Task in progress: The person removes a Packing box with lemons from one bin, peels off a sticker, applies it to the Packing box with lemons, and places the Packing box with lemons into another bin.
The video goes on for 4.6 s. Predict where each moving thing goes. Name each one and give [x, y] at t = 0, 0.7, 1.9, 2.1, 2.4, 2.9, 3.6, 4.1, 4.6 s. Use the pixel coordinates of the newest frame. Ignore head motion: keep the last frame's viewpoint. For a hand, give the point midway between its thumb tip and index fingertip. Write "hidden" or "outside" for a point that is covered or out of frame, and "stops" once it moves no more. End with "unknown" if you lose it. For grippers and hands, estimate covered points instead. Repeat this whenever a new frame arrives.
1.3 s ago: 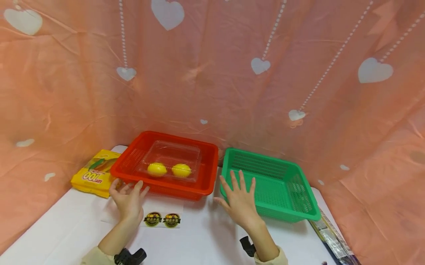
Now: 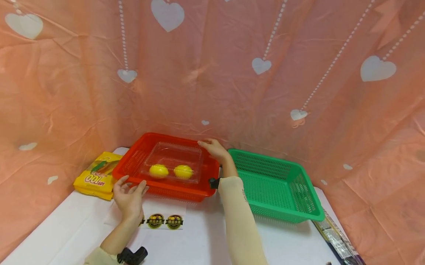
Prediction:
clear plastic box with two lemons: [173, 163] [173, 163] [173, 163] [172, 162] [171, 162] [170, 160] [181, 152] [196, 160] [217, 189]
right hand: [196, 142] [195, 145] [194, 153] [193, 154] [192, 154] [193, 151] [205, 142] [223, 147] [245, 171]

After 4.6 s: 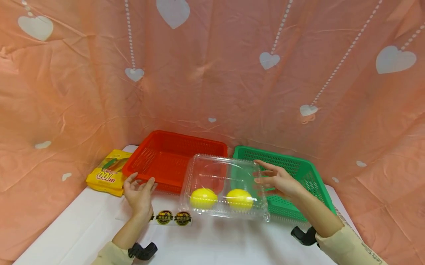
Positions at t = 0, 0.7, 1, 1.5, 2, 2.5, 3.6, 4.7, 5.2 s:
clear plastic box with two lemons: [224, 187] [234, 234] stops
white sticker backing sheet: [157, 211] [157, 211] [157, 211] [157, 211] [157, 211] [157, 211] [157, 210] [178, 190] [215, 184]
round black and gold sticker: hidden hidden hidden hidden hidden [146, 216] [146, 217] [166, 200] [206, 193]
left hand: [143, 176] [143, 176] [143, 176] [143, 176] [143, 176] [118, 182] [121, 205] [133, 192] [177, 186]
right hand: [252, 168] [263, 213] [265, 217] [265, 216] [265, 219] [268, 219] [271, 212] [267, 208] [261, 204]

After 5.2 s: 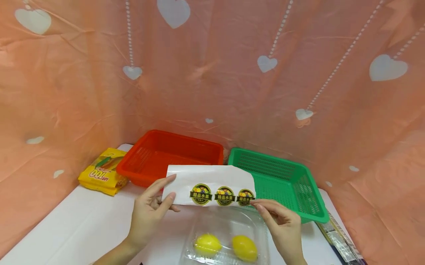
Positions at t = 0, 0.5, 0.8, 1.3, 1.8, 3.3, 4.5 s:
white sticker backing sheet: [209, 185] [213, 187] [217, 185] [217, 187] [214, 186] [181, 194] [145, 217]
round black and gold sticker: [201, 194] [219, 196] [224, 195] [225, 197] [225, 194] [239, 194] [249, 201]
left hand: [172, 186] [197, 189] [203, 189] [206, 190] [205, 190] [149, 187] [123, 200]
right hand: [255, 206] [230, 205] [223, 204] [224, 204] [227, 202] [243, 194] [251, 201]

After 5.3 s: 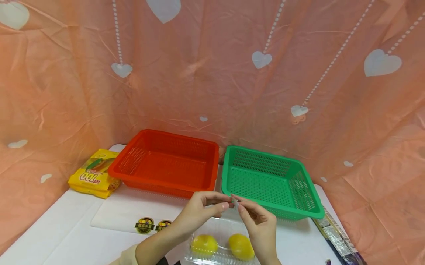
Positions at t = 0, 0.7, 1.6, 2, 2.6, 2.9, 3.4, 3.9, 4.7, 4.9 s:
round black and gold sticker: [234, 202] [233, 208] [233, 216] [230, 222] [228, 224] stops
left hand: [228, 203] [225, 208] [224, 218] [222, 225] [222, 228] [222, 227] [223, 225] [220, 223] [222, 220] [223, 216]
right hand: [235, 205] [236, 209] [234, 217] [230, 224] [227, 227] [227, 228] [226, 228] [225, 225] [228, 217] [227, 216]

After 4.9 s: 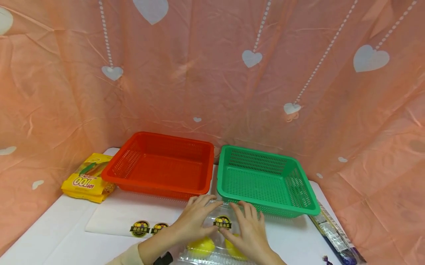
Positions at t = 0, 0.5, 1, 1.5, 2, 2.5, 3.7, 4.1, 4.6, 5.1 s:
clear plastic box with two lemons: [219, 234] [219, 234] [219, 234] [219, 234] [219, 234] [219, 234] [219, 234] [222, 236] [223, 236] [237, 224]
round black and gold sticker: [222, 224] [222, 224] [222, 224] [222, 224] [222, 224] [222, 224] [222, 224] [223, 228] [224, 230] [236, 212]
left hand: [218, 216] [218, 213] [217, 209] [217, 208] [216, 211] [214, 214] [194, 219] [188, 227] [189, 230] [198, 211]
right hand: [222, 216] [226, 211] [229, 209] [227, 211] [229, 211] [228, 216] [304, 193] [313, 200] [308, 204] [308, 204]

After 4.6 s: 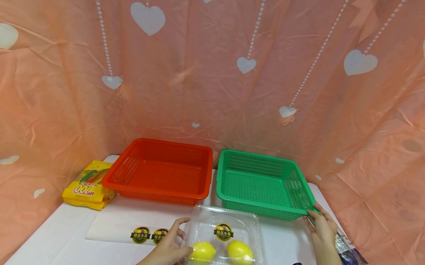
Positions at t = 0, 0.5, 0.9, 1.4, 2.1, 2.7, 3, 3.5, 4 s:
clear plastic box with two lemons: [223, 239] [236, 225] [254, 189] [271, 169] [271, 174] [268, 180] stops
round black and gold sticker: [224, 233] [234, 213] [252, 178] [269, 159] [269, 165] [266, 172] stops
left hand: [190, 234] [197, 214] [216, 179] [239, 158] [244, 159] [243, 172] [242, 176] stops

